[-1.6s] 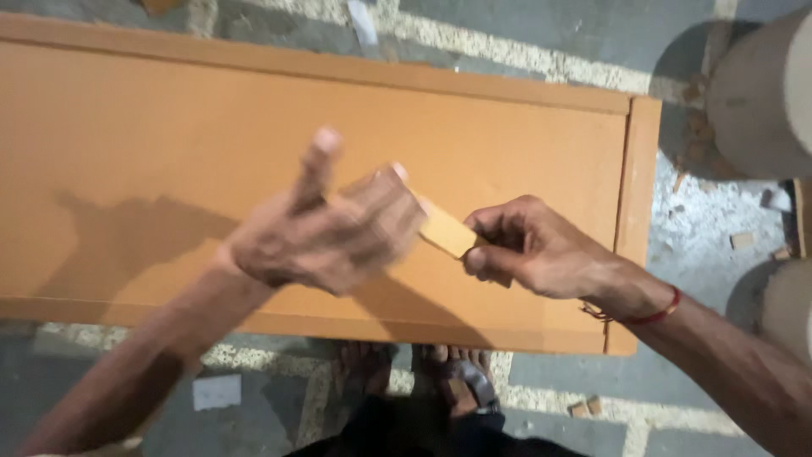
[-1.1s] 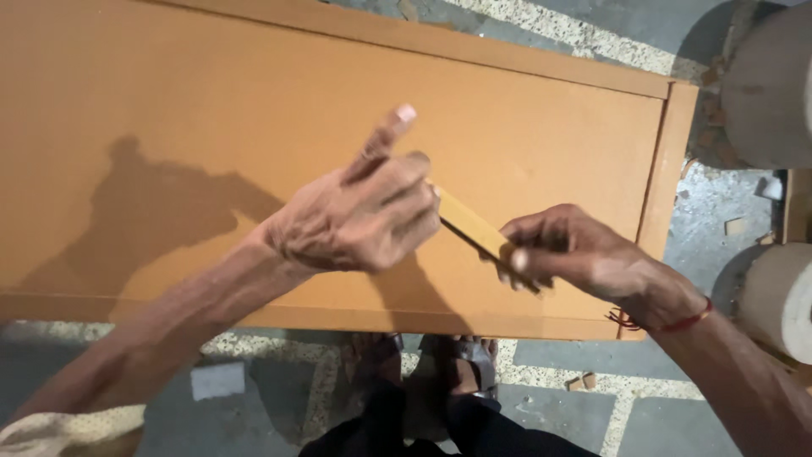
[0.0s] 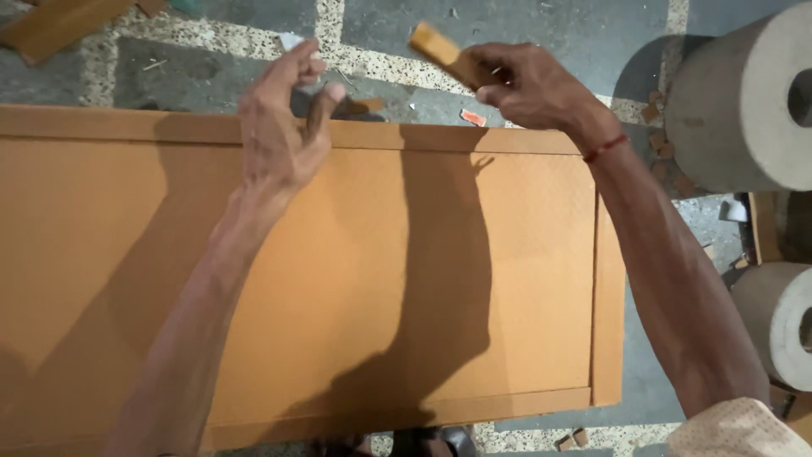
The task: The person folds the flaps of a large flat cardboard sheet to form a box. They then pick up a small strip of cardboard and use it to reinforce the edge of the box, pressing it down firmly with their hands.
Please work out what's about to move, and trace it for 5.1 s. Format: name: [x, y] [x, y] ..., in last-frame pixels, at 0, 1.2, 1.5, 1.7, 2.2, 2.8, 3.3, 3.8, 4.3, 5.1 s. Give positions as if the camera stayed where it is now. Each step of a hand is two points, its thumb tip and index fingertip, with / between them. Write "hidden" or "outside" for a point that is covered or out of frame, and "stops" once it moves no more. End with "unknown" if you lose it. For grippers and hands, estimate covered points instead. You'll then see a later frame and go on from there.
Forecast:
small folded cardboard strip: [464, 67] [513, 111] [507, 115] [507, 115] [535, 118] [534, 123] [533, 124] [531, 122] [538, 122] [513, 123]
left hand: [343, 88]/[313, 44] [385, 80]/[379, 89] [381, 84]/[371, 91] [382, 79]/[374, 86] [481, 88]/[432, 131] [483, 88]/[431, 129] [482, 91]/[431, 128] [484, 94]/[434, 128] [476, 89]/[437, 122] [457, 95]/[428, 125]
right hand: [481, 91]/[468, 64] [525, 115]/[510, 101] [517, 119]/[501, 106] [524, 121]/[502, 111] [515, 104]/[522, 121] [508, 96]/[524, 126] [504, 98]/[526, 128] [504, 95]/[521, 124] [477, 101]/[498, 130] [517, 99]/[537, 137]

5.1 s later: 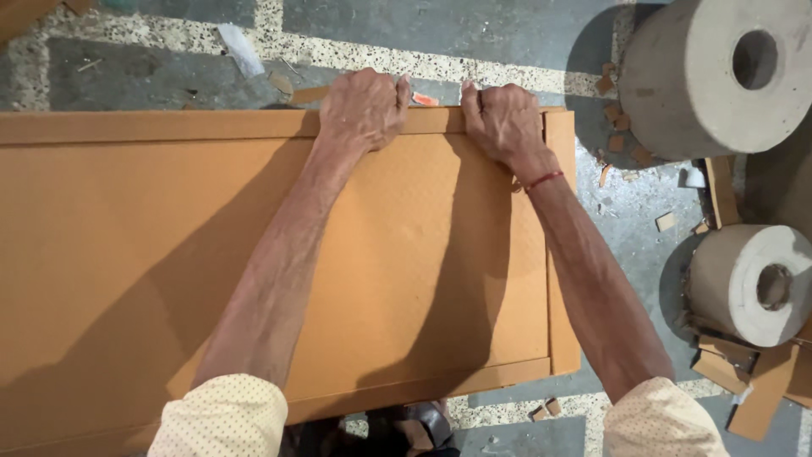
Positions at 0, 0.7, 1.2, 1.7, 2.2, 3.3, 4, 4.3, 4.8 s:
left hand: [405, 81]/[379, 113] [410, 81]/[377, 121] [412, 87]/[380, 118] [407, 81]/[379, 122] [408, 85]/[384, 120] [403, 89]/[391, 96] [403, 82]/[389, 93] [403, 81]/[388, 99] [403, 75]/[384, 119]
right hand: [464, 84]/[486, 121] [474, 83]/[486, 117] [477, 78]/[493, 115] [483, 79]/[496, 115] [499, 76]/[507, 114] [479, 93]/[497, 126] [443, 104]/[447, 94] [440, 91]/[459, 115] [415, 96]/[437, 115]

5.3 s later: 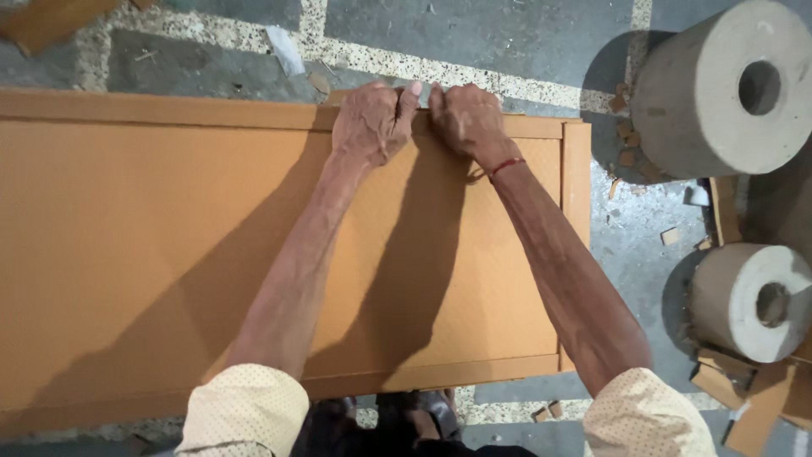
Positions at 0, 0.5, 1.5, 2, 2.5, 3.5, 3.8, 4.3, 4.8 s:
small folded cardboard strip: [482, 113] [488, 114] [481, 95] [457, 99] [481, 97] [475, 107] [481, 112] [474, 110] [474, 112]
left hand: [419, 89]/[388, 129] [419, 84]/[404, 93] [439, 88]/[423, 106] [431, 108]/[422, 104] [414, 98]/[405, 102] [421, 88]/[400, 100] [451, 86]/[427, 107] [446, 85]/[425, 111] [448, 86]/[426, 115]
right hand: [435, 94]/[454, 129] [420, 99]/[433, 114] [436, 88]/[450, 97] [474, 94]/[477, 101] [525, 93]/[523, 85] [464, 88]/[479, 113] [459, 90]/[477, 114] [487, 101]/[494, 122] [493, 99]/[498, 115]

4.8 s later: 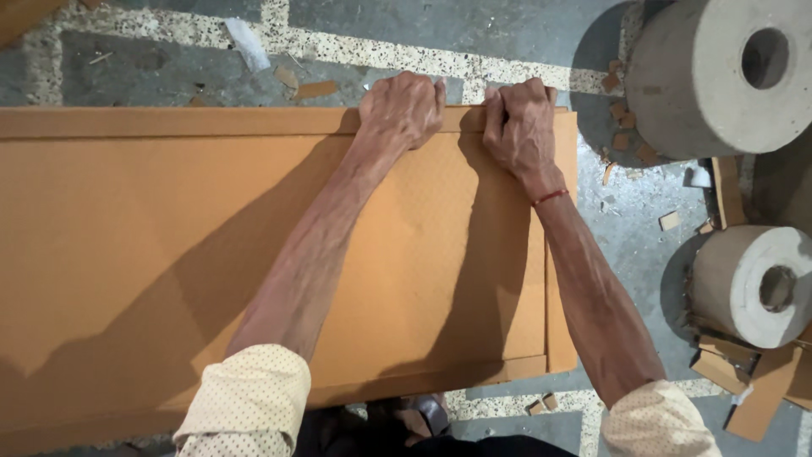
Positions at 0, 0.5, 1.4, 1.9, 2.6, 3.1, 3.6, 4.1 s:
left hand: [443, 82]/[420, 113] [440, 81]/[421, 111] [442, 83]/[424, 102] [402, 97]/[396, 106] [396, 80]/[392, 108] [398, 80]/[392, 108] [399, 81]/[396, 106] [406, 84]/[406, 99]
right hand: [491, 94]/[496, 111] [494, 90]/[504, 107] [452, 76]/[470, 97] [459, 86]/[473, 106] [463, 104]/[461, 91] [460, 94]/[465, 94] [465, 99]/[464, 82] [421, 79]/[444, 102]

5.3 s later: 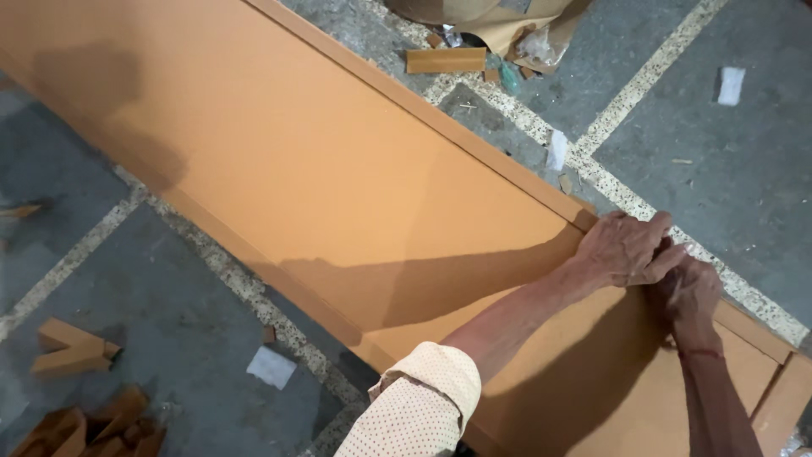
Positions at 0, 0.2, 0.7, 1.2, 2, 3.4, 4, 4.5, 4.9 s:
left hand: [680, 247]/[656, 233] [684, 251]/[650, 250] [685, 254]/[652, 251] [656, 246]/[634, 245] [652, 238]/[620, 243] [655, 239]/[621, 244] stops
right hand: [673, 261]/[675, 272] [679, 261]/[684, 287] [677, 263]/[680, 273] [751, 296]/[747, 308] [703, 263]/[705, 295] [730, 281]/[726, 303] [729, 274]/[744, 276] [686, 259]/[693, 296] [684, 254]/[684, 286]

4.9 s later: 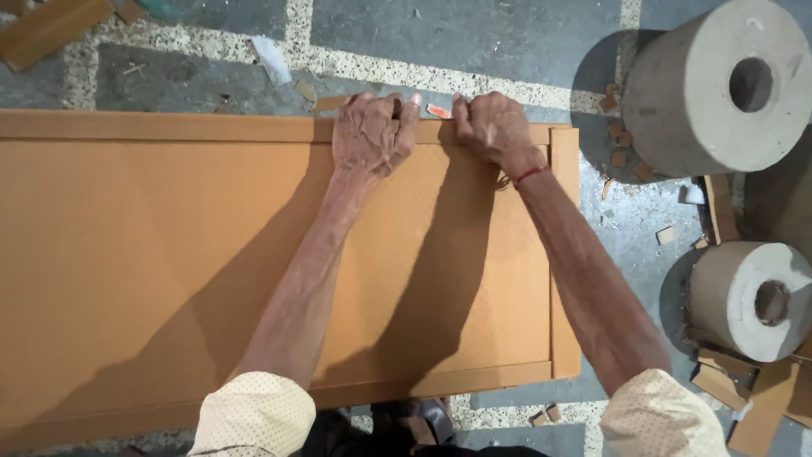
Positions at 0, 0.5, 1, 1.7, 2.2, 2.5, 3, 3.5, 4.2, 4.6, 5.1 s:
right hand: [455, 97]/[473, 126] [420, 104]/[435, 121] [467, 107]/[470, 105] [489, 112]/[492, 127] [500, 109]/[499, 121] [498, 114]/[498, 118] [499, 112]/[501, 124] [466, 111]/[479, 117] [438, 107]/[460, 129] [438, 108]/[455, 131] [422, 109]/[436, 124]

